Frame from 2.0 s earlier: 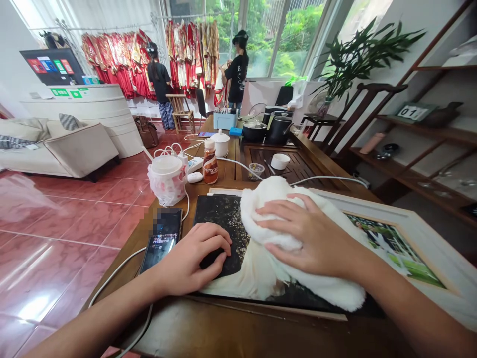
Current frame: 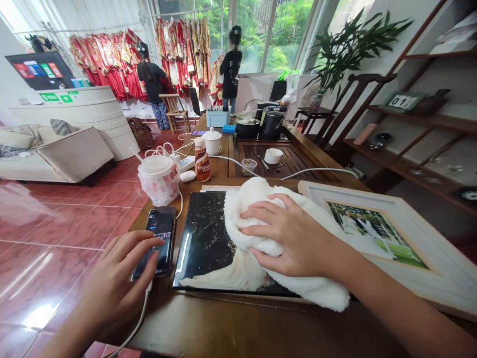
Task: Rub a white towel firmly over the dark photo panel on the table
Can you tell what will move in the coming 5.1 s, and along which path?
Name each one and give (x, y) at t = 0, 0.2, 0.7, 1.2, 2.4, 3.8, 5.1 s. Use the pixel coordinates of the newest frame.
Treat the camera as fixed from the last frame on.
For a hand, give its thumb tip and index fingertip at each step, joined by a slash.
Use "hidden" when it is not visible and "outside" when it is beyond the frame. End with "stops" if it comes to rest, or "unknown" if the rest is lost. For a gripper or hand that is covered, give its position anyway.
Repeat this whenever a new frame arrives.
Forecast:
left hand: (153, 257)/(164, 246) (138, 270)/(149, 249) (134, 276)/(144, 249) (131, 287)/(143, 264) (150, 269)/(160, 242) (152, 280)/(162, 252) (140, 260)/(144, 239)

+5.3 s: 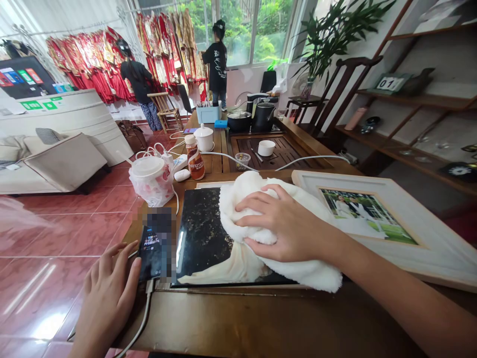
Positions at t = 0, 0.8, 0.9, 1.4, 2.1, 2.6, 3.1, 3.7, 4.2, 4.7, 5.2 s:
white fluffy towel: (276, 227) (276, 227) (274, 226) (271, 226) (266, 237) (278, 214) (284, 205) (284, 203) (278, 214) (270, 225) (266, 229)
left hand: (137, 263)/(138, 246) (226, 246)/(222, 205) (229, 249)/(222, 203) (223, 251)/(218, 203) (220, 250)/(218, 209) unknown
right hand: (248, 243)/(240, 233) (247, 248)/(225, 221) (246, 245)/(224, 217) (247, 245)/(224, 228) (246, 256)/(217, 243) (254, 228)/(235, 214) (258, 211)/(242, 197) (256, 206)/(245, 192) (253, 221)/(236, 205) (250, 240)/(229, 229) (247, 250)/(227, 241)

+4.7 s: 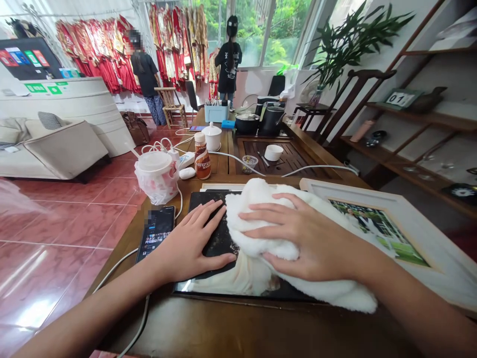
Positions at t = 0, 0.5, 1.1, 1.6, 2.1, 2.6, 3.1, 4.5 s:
right hand: (268, 254)/(245, 238) (265, 264)/(242, 253) (265, 257)/(244, 244) (263, 266)/(241, 250) (271, 275)/(245, 258) (268, 267)/(250, 257) (267, 268)/(253, 260) (268, 248)/(256, 245)

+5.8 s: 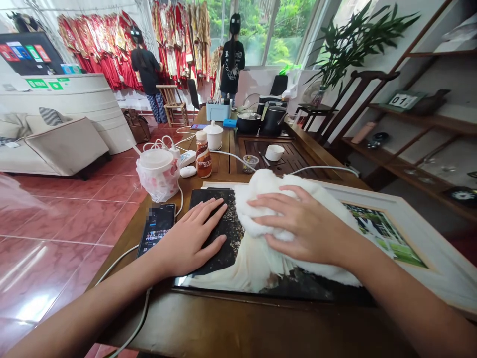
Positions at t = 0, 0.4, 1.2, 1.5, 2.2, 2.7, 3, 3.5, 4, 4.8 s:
white fluffy towel: (294, 225) (285, 237) (292, 224) (295, 222) (296, 226) (302, 221) (290, 236) (292, 228) (301, 228) (293, 237)
right hand: (268, 236)/(255, 230) (263, 257)/(255, 256) (267, 238)/(256, 233) (270, 239)/(258, 236) (269, 243)/(259, 239) (270, 227)/(258, 220) (266, 261)/(256, 256) (268, 251)/(256, 245) (267, 243)/(256, 233) (266, 256)/(256, 251)

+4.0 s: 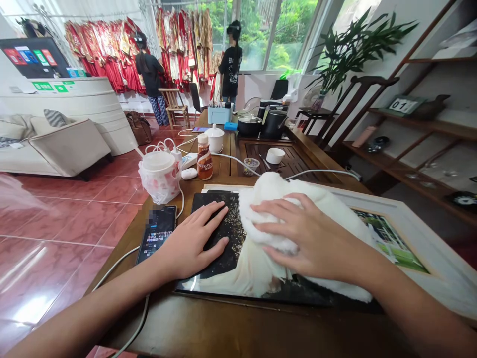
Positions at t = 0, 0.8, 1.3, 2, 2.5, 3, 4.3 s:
white fluffy towel: (301, 232) (294, 240) (289, 239) (292, 234) (285, 243) (287, 242) (295, 231)
right hand: (268, 247)/(257, 237) (267, 259)/(257, 254) (264, 263)/(256, 257) (264, 253)/(253, 244) (264, 275)/(253, 268) (264, 274)/(254, 267) (262, 244)/(249, 234)

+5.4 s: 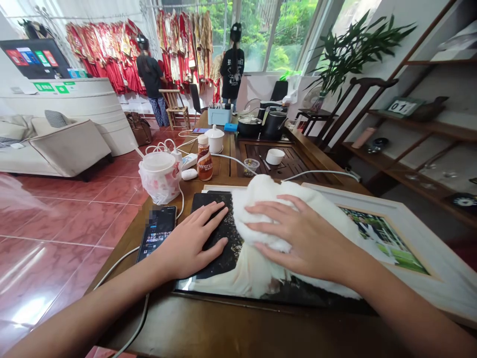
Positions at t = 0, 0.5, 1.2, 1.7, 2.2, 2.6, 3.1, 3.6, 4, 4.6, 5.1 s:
white fluffy towel: (294, 233) (292, 233) (295, 229) (295, 225) (290, 226) (281, 236) (282, 236) (283, 240) (286, 235) (284, 237) (285, 231)
right hand: (260, 248)/(246, 235) (259, 251)/(244, 238) (259, 248)/(247, 235) (258, 238)/(248, 228) (259, 244)/(246, 234) (257, 265)/(238, 253) (256, 269)/(230, 249) (259, 275)/(235, 259) (261, 265)/(240, 253) (260, 266)/(239, 255) (259, 254)/(243, 249)

